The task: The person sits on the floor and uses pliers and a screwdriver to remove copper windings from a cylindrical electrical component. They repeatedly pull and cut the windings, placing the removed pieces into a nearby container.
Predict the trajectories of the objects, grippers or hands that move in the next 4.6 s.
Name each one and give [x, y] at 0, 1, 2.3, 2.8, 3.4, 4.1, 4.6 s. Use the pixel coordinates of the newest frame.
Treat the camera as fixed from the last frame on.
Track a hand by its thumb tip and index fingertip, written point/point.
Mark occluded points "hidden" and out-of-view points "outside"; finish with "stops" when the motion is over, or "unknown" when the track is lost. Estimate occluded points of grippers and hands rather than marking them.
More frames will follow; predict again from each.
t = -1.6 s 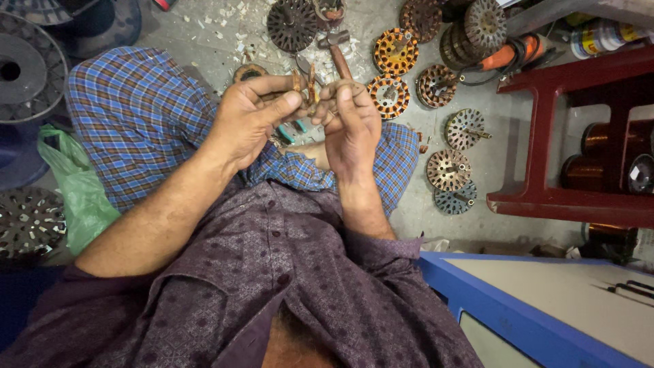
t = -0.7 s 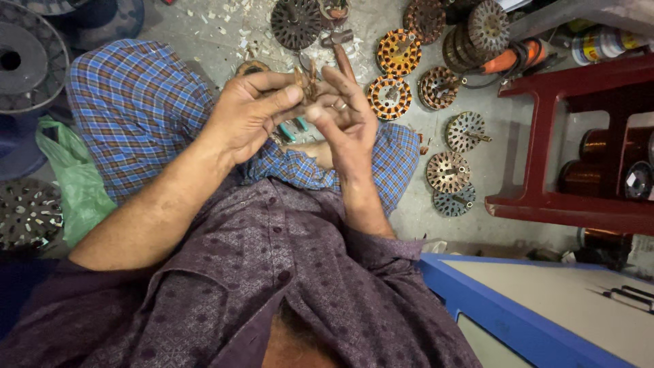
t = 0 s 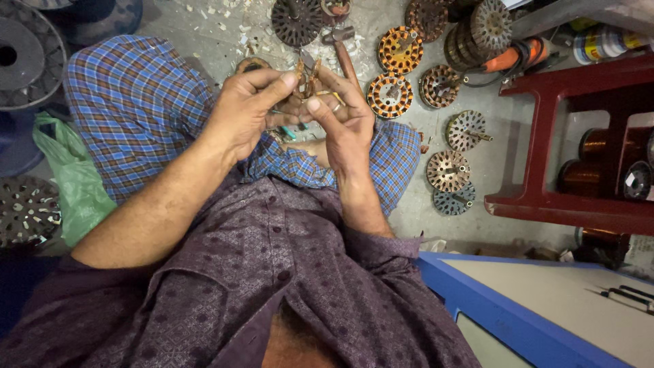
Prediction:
two-lobed copper winding bundle: [306, 81] [296, 78] [295, 85] [292, 85] [146, 85] outside outside
left hand: [289, 79]/[299, 83] [286, 86]/[294, 87] [297, 108]/[294, 103] [293, 106]/[291, 102] [21, 92]/[13, 87] [211, 66]/[194, 62] [255, 76]/[235, 52]
right hand: [314, 102]/[324, 68] [319, 98]/[315, 88] [309, 98]/[306, 95] [314, 96]/[307, 94] [301, 117]/[302, 112] [299, 109]/[305, 99] [325, 98]/[330, 85]

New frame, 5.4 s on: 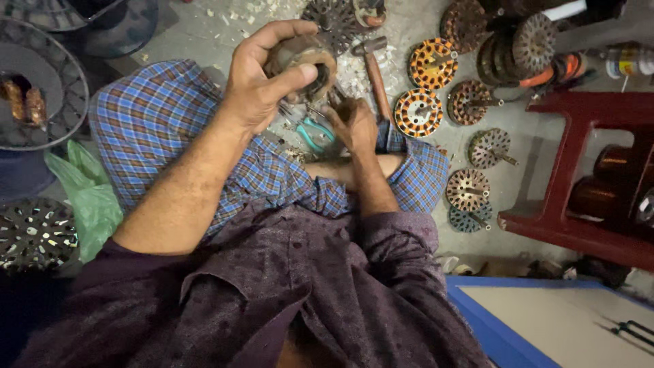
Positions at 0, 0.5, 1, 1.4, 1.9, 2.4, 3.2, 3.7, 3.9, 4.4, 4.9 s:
cylindrical metal motor stator: [304, 70] [307, 66] [305, 59] [297, 58] [298, 68] [304, 74] [279, 72] [267, 62] [261, 54] [280, 63] [289, 66]
yellow-handled pliers: hidden hidden [356, 94] [351, 112] [320, 143] [325, 144] [313, 136] [303, 124] [305, 118] [309, 130] [316, 133]
left hand: [309, 73]/[311, 31] [296, 63]/[311, 27] [287, 35]/[311, 9] [283, 31]/[307, 12] [299, 54]/[316, 28] [316, 69]/[325, 39] [281, 48]/[290, 35] [260, 34]/[269, 16] [250, 23]/[264, 9] [280, 38]/[293, 29] [302, 50]/[308, 38]
right hand: [325, 113]/[347, 103] [334, 110]/[347, 104] [339, 97]/[348, 96] [341, 128]/[340, 132] [321, 170]/[316, 138] [319, 167]/[323, 152] [311, 152]/[317, 144] [295, 127]/[314, 133] [299, 124]/[323, 126] [309, 146]/[310, 130] [308, 144]/[323, 135]

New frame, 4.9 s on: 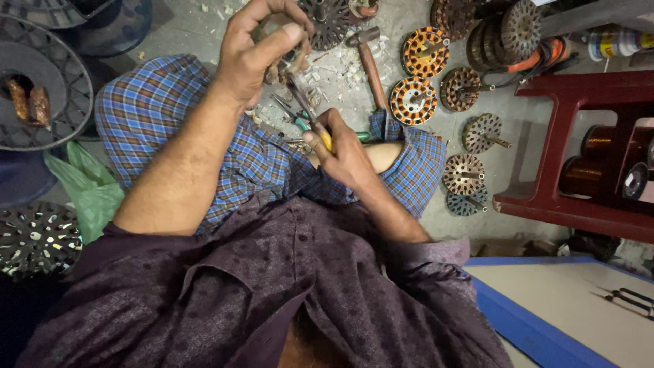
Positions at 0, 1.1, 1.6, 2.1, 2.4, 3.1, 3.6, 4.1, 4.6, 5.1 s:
cylindrical metal motor stator: [281, 49] [256, 37] [262, 36] [265, 32] [272, 38] [284, 46] [285, 52] [288, 47] [293, 56] [297, 75]
yellow-handled pliers: hidden [295, 127] [320, 93] [328, 93] stops
teal-handled needle-nose pliers: [297, 119] [297, 119] [297, 119] [318, 109] [312, 123] [299, 118] [298, 118] [318, 127] [319, 126] [307, 151]
left hand: [293, 34]/[298, 21] [231, 1]/[270, 1] [239, 7]/[269, 2] [241, 10]/outside [250, 9]/outside [271, 25]/[289, 0] [291, 26]/[298, 12] [270, 12]/[288, 3] [296, 38]/[305, 21] [298, 62]/[315, 44]
right hand: [305, 132]/[319, 122] [315, 140]/[314, 129] [320, 108]/[328, 104] [316, 116]/[317, 111] [316, 142]/[306, 143] [328, 122]/[305, 154] [295, 134]/[300, 144] [319, 139]/[301, 148] [322, 134]/[317, 156] [327, 146]/[314, 182]

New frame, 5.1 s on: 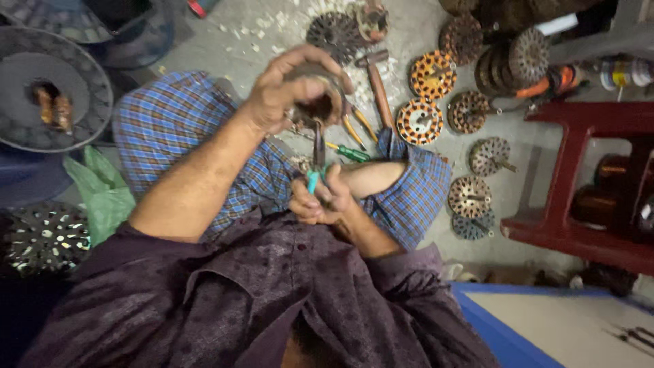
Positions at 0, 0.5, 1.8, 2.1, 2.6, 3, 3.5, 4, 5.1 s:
cylindrical metal motor stator: [314, 96] [304, 62] [265, 57] [259, 59] [257, 56] [262, 59] [253, 53] [243, 42] [243, 118]
teal-handled needle-nose pliers: [318, 167] [322, 137] [349, 122] stops
green and yellow screwdriver: [337, 148] hidden [329, 125] [330, 131] [320, 139] [324, 137] [298, 137] [323, 127] [307, 154]
copper winding bundle with white insulation: hidden hidden [272, 63] [269, 65] [270, 62] [275, 67] [270, 57] [266, 69] [262, 116]
left hand: [315, 84]/[332, 69] [292, 38]/[309, 26] [235, 15]/[265, 19] [230, 18]/[254, 24] [229, 14]/[247, 26] [242, 17]/[256, 30] [227, 11]/[242, 17] [264, 52]/[250, 15] [260, 149]/[255, 104]
right hand: [337, 164]/[323, 197] [314, 145]/[328, 151] [341, 135]/[345, 132] [343, 133]/[347, 130] [334, 164]/[336, 144] [343, 160]/[334, 150] [308, 158]/[299, 143] [337, 134]/[323, 129] [320, 164]/[304, 158]

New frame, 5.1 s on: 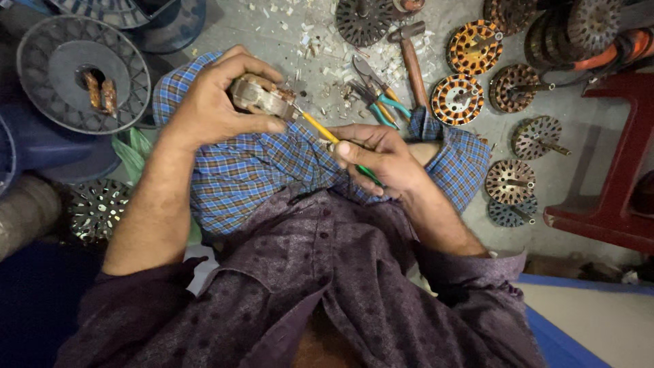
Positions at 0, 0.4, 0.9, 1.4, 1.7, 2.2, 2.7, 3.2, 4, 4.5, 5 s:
cylindrical metal motor stator: [263, 98] [256, 91] [248, 102] [232, 80] [229, 71] [258, 78] [305, 114] [319, 143] hidden hidden hidden
green and yellow screwdriver: [330, 137] [329, 144] [321, 149] [292, 142] [265, 132] [348, 131] [358, 138] [374, 151] stops
copper winding bundle with white insulation: [283, 95] [279, 89] [277, 102] [259, 83] [261, 60] [285, 60] [332, 112] [345, 105] [363, 96] [376, 103] [378, 115]
left hand: [280, 131]/[276, 83] [279, 122]/[269, 71] [275, 124]/[246, 96] [241, 63]/[223, 76] [229, 42]/[214, 57] [234, 37]/[238, 63] [305, 74]/[302, 93] [328, 110]/[327, 127] [328, 89]/[322, 73] [362, 104]/[373, 84] [365, 108]/[372, 100]
right hand: [344, 148]/[328, 141] [345, 157]/[329, 140] [337, 160]/[320, 144] [305, 157]/[297, 132] [261, 140]/[267, 112] [347, 143]/[351, 123] [337, 123]/[336, 110] [396, 111]/[393, 109] [374, 109]/[381, 90] [380, 120]/[392, 108] [396, 121]/[390, 118]

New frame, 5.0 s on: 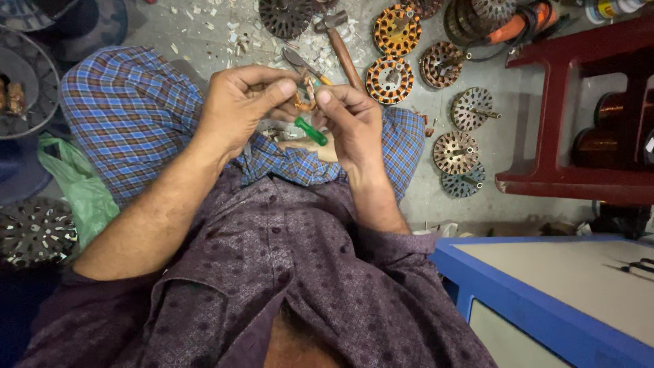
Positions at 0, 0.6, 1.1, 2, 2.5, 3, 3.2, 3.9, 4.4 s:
copper winding bundle with white insulation: [305, 92] [293, 90] [298, 104] [287, 105] [289, 108] [288, 105] [286, 104] [285, 104] [280, 104]
left hand: [288, 85]/[296, 78] [279, 73]/[282, 77] [284, 83]/[285, 90] [279, 87]/[272, 85] [278, 107]/[282, 87] [273, 101]/[280, 85] [270, 99]/[278, 83] [267, 98]/[277, 83] [264, 99]/[275, 85]
right hand: [324, 96]/[318, 95] [321, 104]/[319, 89] [316, 114]/[312, 109] [306, 117]/[307, 103] [307, 112]/[305, 103] [314, 106]/[309, 103] [315, 105]/[316, 90] [304, 112]/[329, 68] [312, 107]/[336, 62]

